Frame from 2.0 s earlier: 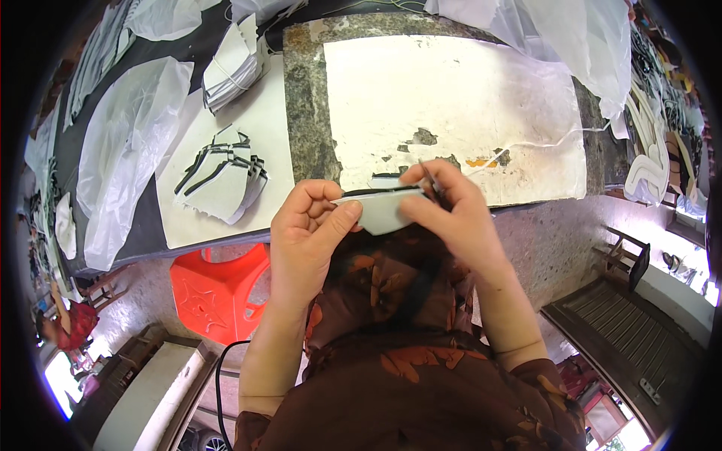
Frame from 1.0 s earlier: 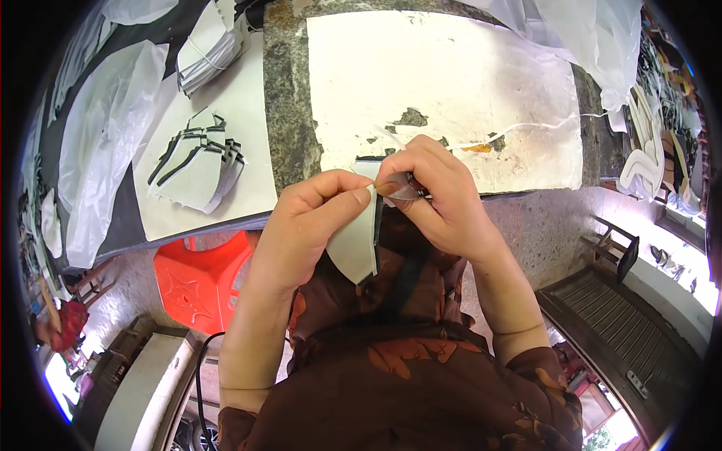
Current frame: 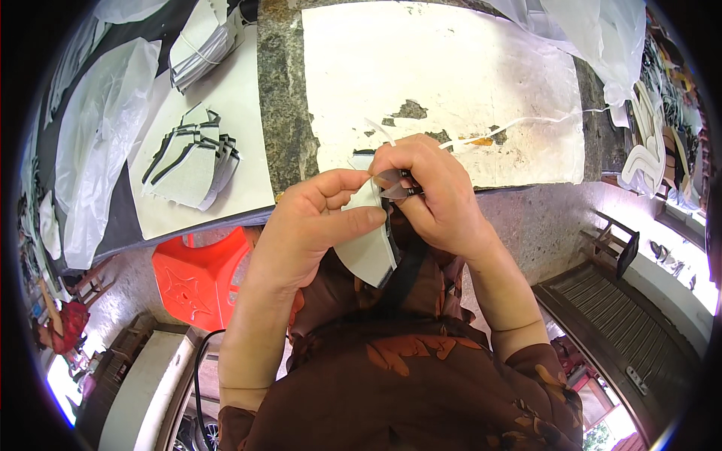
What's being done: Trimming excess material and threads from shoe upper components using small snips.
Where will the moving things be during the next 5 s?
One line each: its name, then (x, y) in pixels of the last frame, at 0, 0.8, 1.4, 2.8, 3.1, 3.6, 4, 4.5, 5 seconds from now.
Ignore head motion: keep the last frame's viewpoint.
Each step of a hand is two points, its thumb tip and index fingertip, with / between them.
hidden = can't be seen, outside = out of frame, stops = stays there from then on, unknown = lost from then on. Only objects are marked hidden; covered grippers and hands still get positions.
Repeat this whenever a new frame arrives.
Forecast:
grey shoe upper piece with black edge: (369, 242) (361, 241) (361, 241) (347, 212) (349, 207) (360, 216) stops
small black thread snips: (398, 184) (409, 176) (403, 175) (417, 203) (412, 200) (420, 194) (423, 194) (418, 193) (420, 180)
long thin white tape: (519, 121) (517, 118) (518, 117) (518, 139) (519, 131) stops
left hand: (374, 217)/(380, 181) (371, 211)/(372, 184) (371, 212)/(372, 191) (319, 184)/(302, 138) (325, 176)/(309, 137) (334, 194)/(315, 135) (351, 184)/(313, 137) (302, 167)/(294, 127) (320, 185)/(296, 142)
right hand: (396, 186)/(383, 168) (382, 177)/(381, 172) (381, 184)/(379, 171) (374, 230)/(389, 224) (372, 222)/(382, 213) (383, 215)/(387, 215) (387, 213)/(396, 210) (383, 214)/(391, 214) (382, 199)/(385, 192)

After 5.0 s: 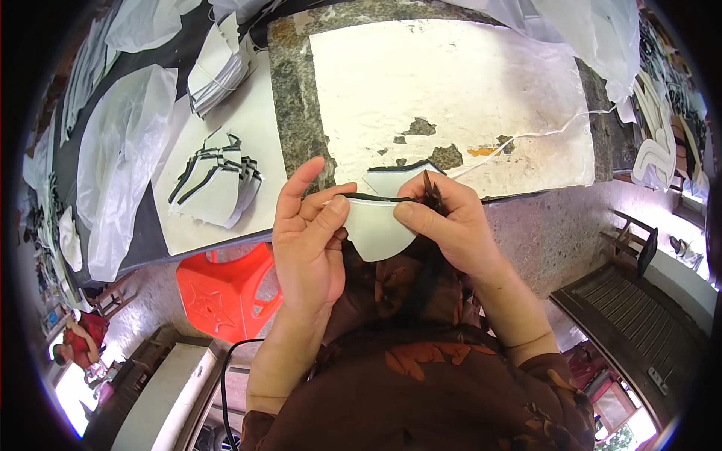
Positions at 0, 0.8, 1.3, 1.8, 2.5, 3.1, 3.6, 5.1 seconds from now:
grey shoe upper piece with black edge: (377, 225) (386, 229) (389, 239) (386, 243) (372, 243) (200, 191) stops
grey shoe upper piece with black edge: (396, 179) (396, 179) (396, 179) (396, 179) (396, 179) (396, 179) (396, 179) (368, 196)
small black thread snips: (432, 194) (423, 193) (415, 201) (401, 203) (407, 192) (411, 239) (425, 262) (394, 172)
long thin white tape: (523, 135) (521, 135) (524, 138) (521, 134) (514, 134) (511, 152) (515, 163) (532, 142)
left hand: (338, 202)/(314, 162) (362, 221)/(367, 216) (377, 229)/(376, 231) (363, 232)/(366, 229) (341, 241)/(348, 240) (343, 247)/(351, 195) (384, 271)/(392, 269) (384, 230)/(385, 202)
right hand: (396, 213)/(400, 207) (398, 224)/(391, 206) (395, 228)/(395, 220) (388, 217)/(387, 213) (383, 203)/(387, 208) (394, 245)/(387, 246) (410, 273)/(397, 262) (381, 178)/(393, 173)

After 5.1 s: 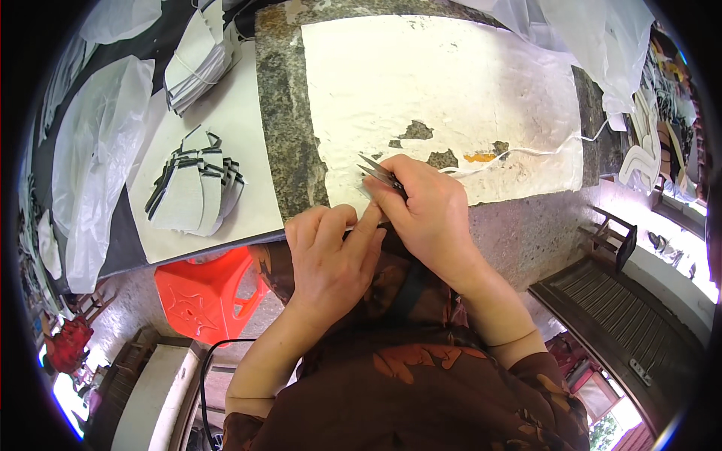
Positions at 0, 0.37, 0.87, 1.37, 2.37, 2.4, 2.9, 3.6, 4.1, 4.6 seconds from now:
grey shoe upper piece with black edge: (363, 205) (359, 208) (358, 208) (368, 204) (391, 204) (391, 204) (404, 203) (417, 204) (417, 198) (420, 195)
small black thread snips: (386, 176) (389, 175) (381, 176) (388, 175) (401, 175) (401, 175) (424, 180) (434, 179) (435, 175) (438, 172)
long thin white tape: (530, 151) (531, 150) (529, 150) (531, 148) (539, 148) (539, 148) (549, 148) stops
left hand: (374, 236)/(376, 208) (368, 231)/(372, 207) (368, 230)/(372, 207) (371, 229)/(374, 202) (369, 226)/(373, 185) (369, 227)/(373, 184) (367, 227)/(380, 186) (367, 230)/(398, 191) (369, 232)/(407, 191) (377, 232)/(417, 187)
right hand: (373, 182)/(385, 177) (371, 183)/(383, 180) (368, 183)/(383, 178) (384, 184)/(395, 176) (400, 182)/(409, 176) (400, 182)/(409, 177) (421, 184)/(427, 180) (432, 184)/(439, 180) (432, 181)/(442, 179) (433, 176)/(443, 176)

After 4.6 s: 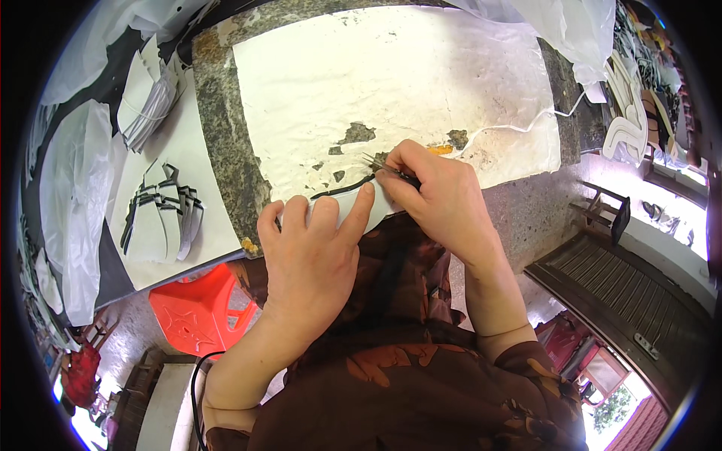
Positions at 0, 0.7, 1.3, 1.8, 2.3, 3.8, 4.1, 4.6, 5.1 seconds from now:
grey shoe upper piece with black edge: (357, 204) (362, 208) (350, 222) (365, 252) (366, 258) (347, 251) (360, 253) (379, 250) (381, 244)
small black thread snips: (393, 170) (392, 172) (398, 201) (400, 209) (407, 210) (416, 218) (396, 206) (400, 209) (429, 190)
left hand: (336, 240)/(370, 190) (342, 238)/(354, 191) (344, 231)/(334, 205) (354, 232)/(345, 229) (351, 248)/(348, 257) (358, 236)/(365, 219) (369, 236)/(376, 214) (388, 232)/(393, 217) (395, 234)/(394, 187)
right hand: (387, 176)/(399, 173) (383, 175)/(394, 171) (384, 211)/(385, 191) (383, 230)/(383, 220) (385, 237)/(386, 230) (424, 212)/(398, 206) (402, 219)/(392, 196) stops

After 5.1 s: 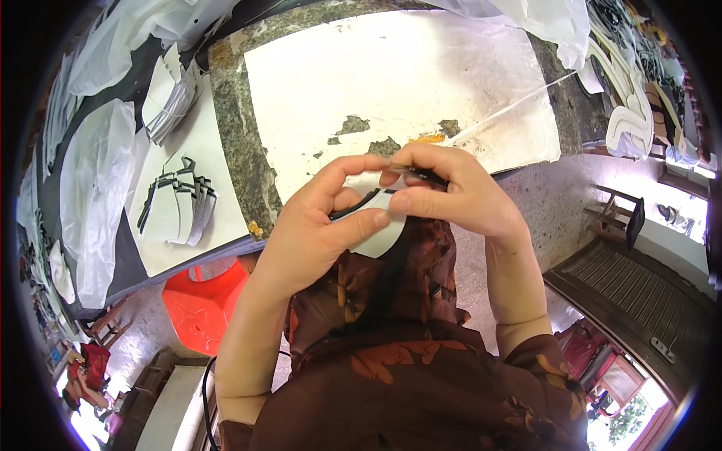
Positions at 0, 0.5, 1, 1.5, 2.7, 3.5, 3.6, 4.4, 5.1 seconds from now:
grey shoe upper piece with black edge: (375, 225) (351, 200) (349, 192) (338, 198) (337, 197) (338, 198) (338, 198) (335, 203) (344, 195)
small black thread snips: (420, 174) (396, 164) (377, 158) (372, 176) (349, 219) (349, 220) (349, 220) (349, 219) (358, 218)
long thin white tape: (505, 108) (495, 117) (477, 93) (446, 90) (431, 92) (436, 95) (436, 95) (439, 93) (474, 98)
left hand: (386, 214)/(387, 173) (333, 208)/(323, 159) (328, 202)/(315, 163) (307, 193)/(299, 179) (299, 184)/(294, 185) (294, 183)/(289, 186) (295, 183)/(289, 186) (296, 187)/(290, 188) (319, 197)/(313, 175)
right hand: (396, 201)/(390, 185) (373, 184)/(378, 172) (371, 184)/(371, 148) (369, 190)/(357, 160) (357, 211)/(330, 192) (357, 210)/(333, 193) (357, 211)/(332, 193) (361, 211)/(329, 183) (373, 220)/(339, 178)

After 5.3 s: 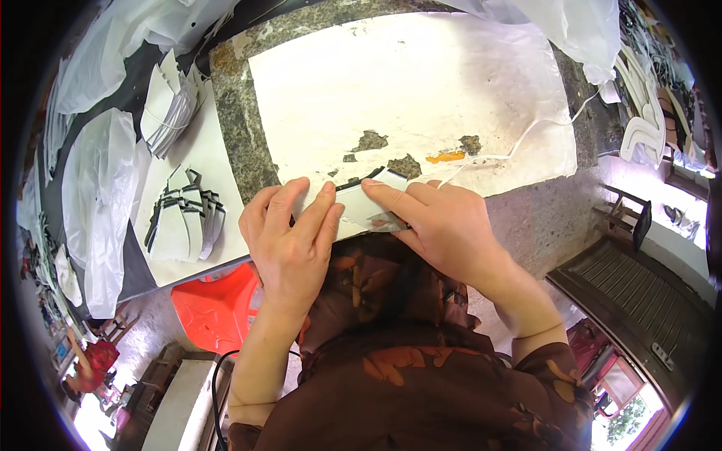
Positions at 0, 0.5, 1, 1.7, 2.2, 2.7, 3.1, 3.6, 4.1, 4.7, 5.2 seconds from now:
grey shoe upper piece with black edge: (362, 204) (368, 203) (366, 209) (376, 237) (263, 261) (183, 224) (183, 224) (183, 224) (193, 229) (200, 235) (211, 245)
small black thread snips: (390, 222) (432, 197) (384, 185) (403, 219) (272, 244) (224, 169) (291, 81) (292, 107) stops
long thin white tape: (519, 143) (552, 152) (552, 152) (492, 157) (450, 127) hidden hidden hidden hidden hidden hidden
left hand: (332, 210)/(327, 191) (335, 211)/(327, 188) (358, 222)/(337, 184) (368, 247)/(357, 233) (242, 283)/(239, 266) (152, 235)/(141, 221) (168, 272)/(155, 251) (198, 273)/(167, 252) (185, 262)/(161, 237) (171, 246)/(160, 227) (153, 215)/(178, 223)
right hand: (395, 229)/(370, 185) (416, 200)/(411, 159) (383, 207)/(383, 181) (390, 235)/(387, 217) (274, 261)/(257, 245) (216, 182)/(217, 178) (288, 98)/(284, 83) (191, 206)/(180, 142) (202, 233)/(191, 150) (206, 243)/(194, 160) (222, 249)/(198, 165)

